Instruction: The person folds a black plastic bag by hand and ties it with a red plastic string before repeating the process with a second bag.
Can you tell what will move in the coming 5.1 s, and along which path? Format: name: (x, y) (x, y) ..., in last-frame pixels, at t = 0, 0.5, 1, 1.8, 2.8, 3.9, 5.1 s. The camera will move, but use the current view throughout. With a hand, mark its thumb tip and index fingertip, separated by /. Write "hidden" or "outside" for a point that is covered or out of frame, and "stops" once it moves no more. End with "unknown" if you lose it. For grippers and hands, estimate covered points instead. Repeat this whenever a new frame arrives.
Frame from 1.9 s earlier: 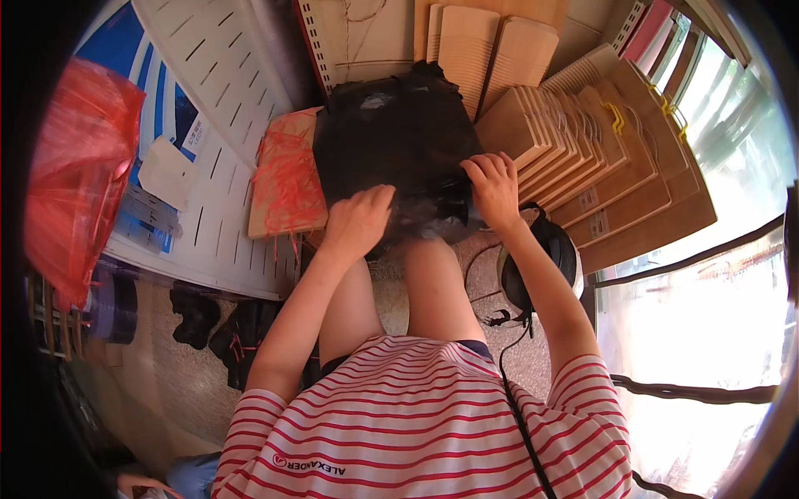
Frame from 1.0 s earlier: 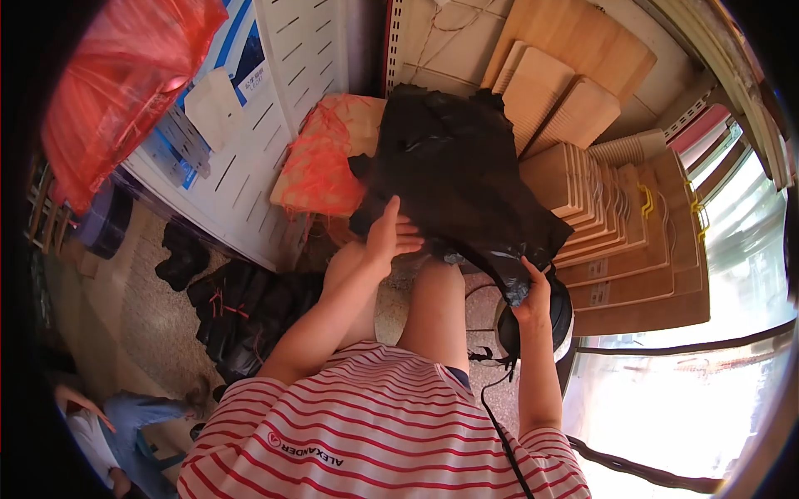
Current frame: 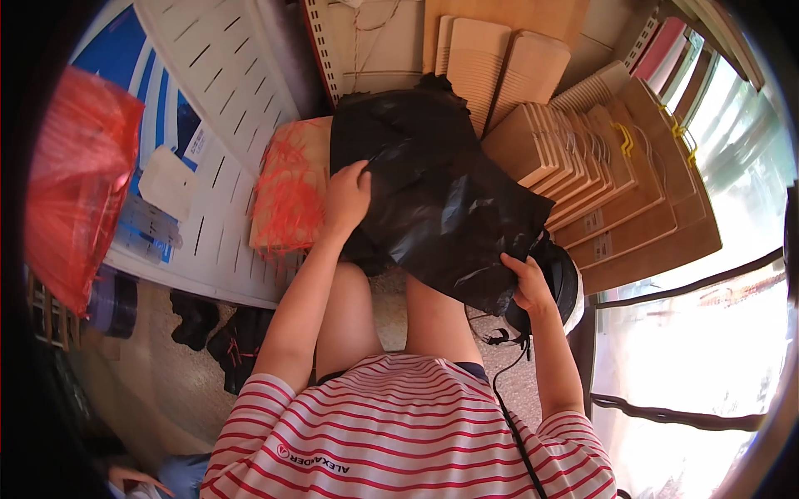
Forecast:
black plastic bag: (443, 218) (439, 218) (441, 219) (446, 217) (411, 187) (416, 191) (432, 182)
left hand: (370, 174)/(371, 165) (379, 123)/(369, 118) (388, 111)/(377, 110) (371, 165)/(348, 173) (328, 185)/(324, 179) (350, 198)/(336, 185) (394, 214)/(396, 187)
right hand: (504, 254)/(497, 248) (505, 261)/(497, 254) (506, 260)/(497, 254) (507, 257)/(499, 252) (488, 196)/(488, 190) (396, 183)/(407, 161) (397, 177)/(375, 189)

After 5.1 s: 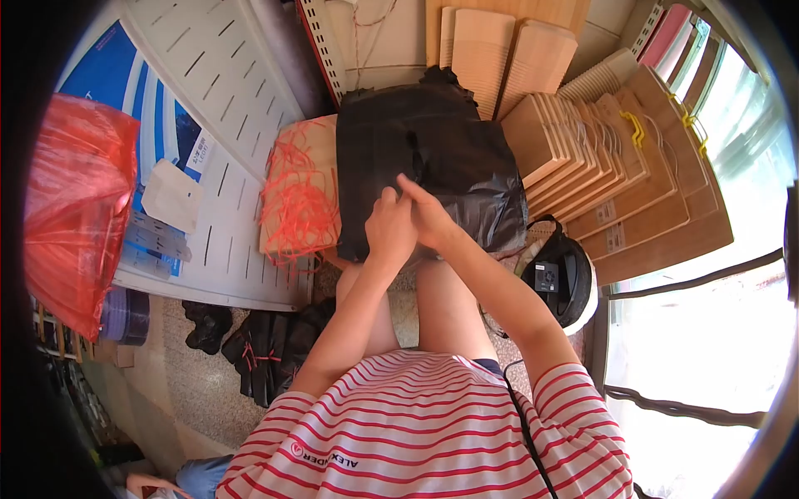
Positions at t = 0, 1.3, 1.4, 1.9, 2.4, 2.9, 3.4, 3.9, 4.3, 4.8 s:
black plastic bag: (443, 181) (442, 188) (445, 189) (454, 189) (428, 183) (442, 188) (425, 184) (439, 173) (421, 181) (405, 188)
left hand: (406, 215)/(407, 187) (387, 220)/(393, 216) (387, 219)/(393, 215) (385, 230)/(390, 227) (377, 221)/(381, 221) (380, 212)/(377, 219) (377, 213)/(371, 215) (457, 179)/(460, 158) (381, 178)/(381, 164) (385, 221)/(374, 218)
right hand: (407, 177)/(385, 190) (466, 242)/(470, 228) (464, 249)/(448, 261) (498, 210)/(503, 199) (471, 232)/(457, 189) (487, 212)/(494, 202) (467, 232)/(453, 189) (473, 224)/(479, 199) (435, 233)/(422, 203) (416, 232)/(422, 216)

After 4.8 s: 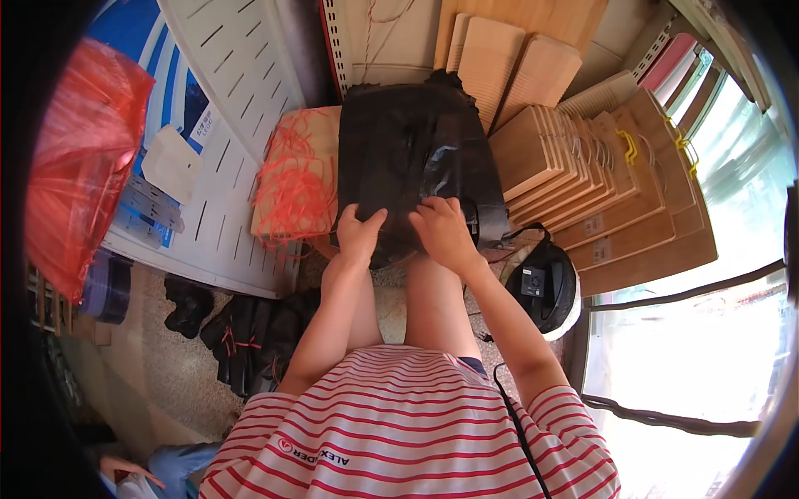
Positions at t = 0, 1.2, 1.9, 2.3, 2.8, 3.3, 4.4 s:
black plastic bag: (406, 181) (426, 186) (427, 210) (432, 228) (423, 231) (458, 239) (484, 254)
left hand: (383, 211)/(371, 208) (423, 224)/(421, 220) (403, 263)/(404, 255) (412, 291)/(395, 259) (409, 296)/(394, 273) (322, 247)/(313, 231) (293, 194)/(297, 172)
right hand: (413, 224)/(420, 210) (432, 192)/(430, 190) (456, 196)/(450, 207) (452, 202)/(449, 203) (444, 209)/(442, 209) (482, 224)/(477, 214) (513, 246)/(512, 234)

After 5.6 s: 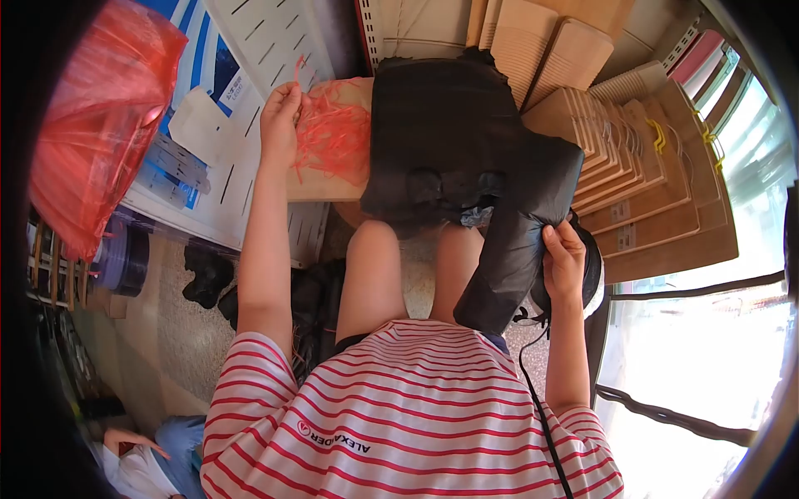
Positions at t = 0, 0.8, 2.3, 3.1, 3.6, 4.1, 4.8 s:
black plastic bag: (518, 231) (471, 272) (486, 294) (484, 288) (489, 292) stops
red plastic string: (298, 77) hidden (471, 285) (469, 275) (475, 257) (477, 279) (474, 274)
left hand: (295, 87)/(299, 90) (420, 309)/(416, 306) (448, 264)/(451, 260) (425, 282)/(421, 281) (456, 259)/(459, 262) (444, 256)/(448, 252) (452, 264)/(460, 255)
right hand: (547, 228)/(544, 211) (450, 249)/(440, 243) (464, 276)/(453, 277) (464, 264)/(466, 262) (453, 269)/(452, 267) (460, 272)/(454, 269) (466, 270)/(464, 262)

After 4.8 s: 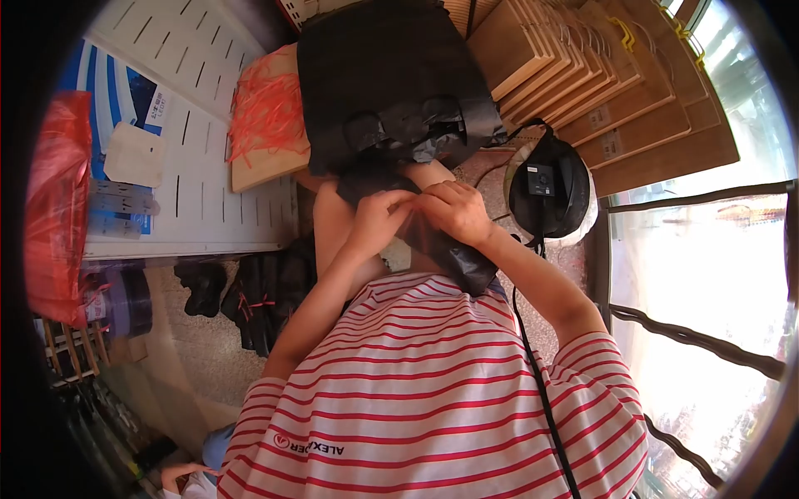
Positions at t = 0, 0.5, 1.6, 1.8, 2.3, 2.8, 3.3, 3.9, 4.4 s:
black plastic bag: (427, 235) (415, 220) (254, 291) (205, 282) stops
red plastic string: (411, 217) (414, 213) (260, 302) (244, 302) stops
black plastic bag: (393, 84) (393, 84) (390, 75) (386, 74) (388, 78) (393, 81) (374, 69) stops
left hand: (411, 207)/(419, 195) (383, 224)/(374, 233) (246, 285)/(248, 279) (267, 243)/(252, 238) (326, 145)/(314, 143) (336, 151)/(320, 147) (316, 102)/(311, 94) (324, 124)/(325, 116) (343, 160)/(339, 145)
right hand: (428, 210)/(421, 202) (432, 231)/(447, 214) (490, 131)/(494, 123) (484, 115)/(496, 107) (478, 102)/(493, 104) (479, 74)/(488, 86) (431, 28)/(436, 46) (473, 85)/(472, 77) (458, 94)/(461, 80)

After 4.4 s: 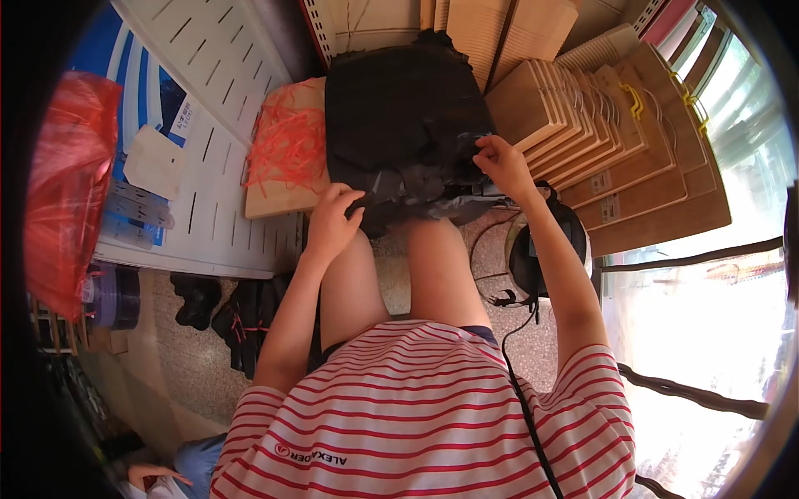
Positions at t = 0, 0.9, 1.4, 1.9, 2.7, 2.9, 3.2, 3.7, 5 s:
left hand: (362, 210)/(360, 195) (345, 139)/(350, 122) (361, 161)/(365, 150) (360, 178)/(367, 156) (378, 176)/(383, 144) (386, 169)/(387, 135) (397, 168)/(399, 139) (388, 188)/(380, 158) unknown
right hand: (476, 159)/(480, 146) (488, 159)/(487, 151) (431, 172)/(441, 175) (446, 161)/(466, 173) (449, 147)/(466, 162) (452, 144)/(463, 156) (446, 147)/(458, 159) (454, 167)/(468, 180) (495, 174)/(497, 166)

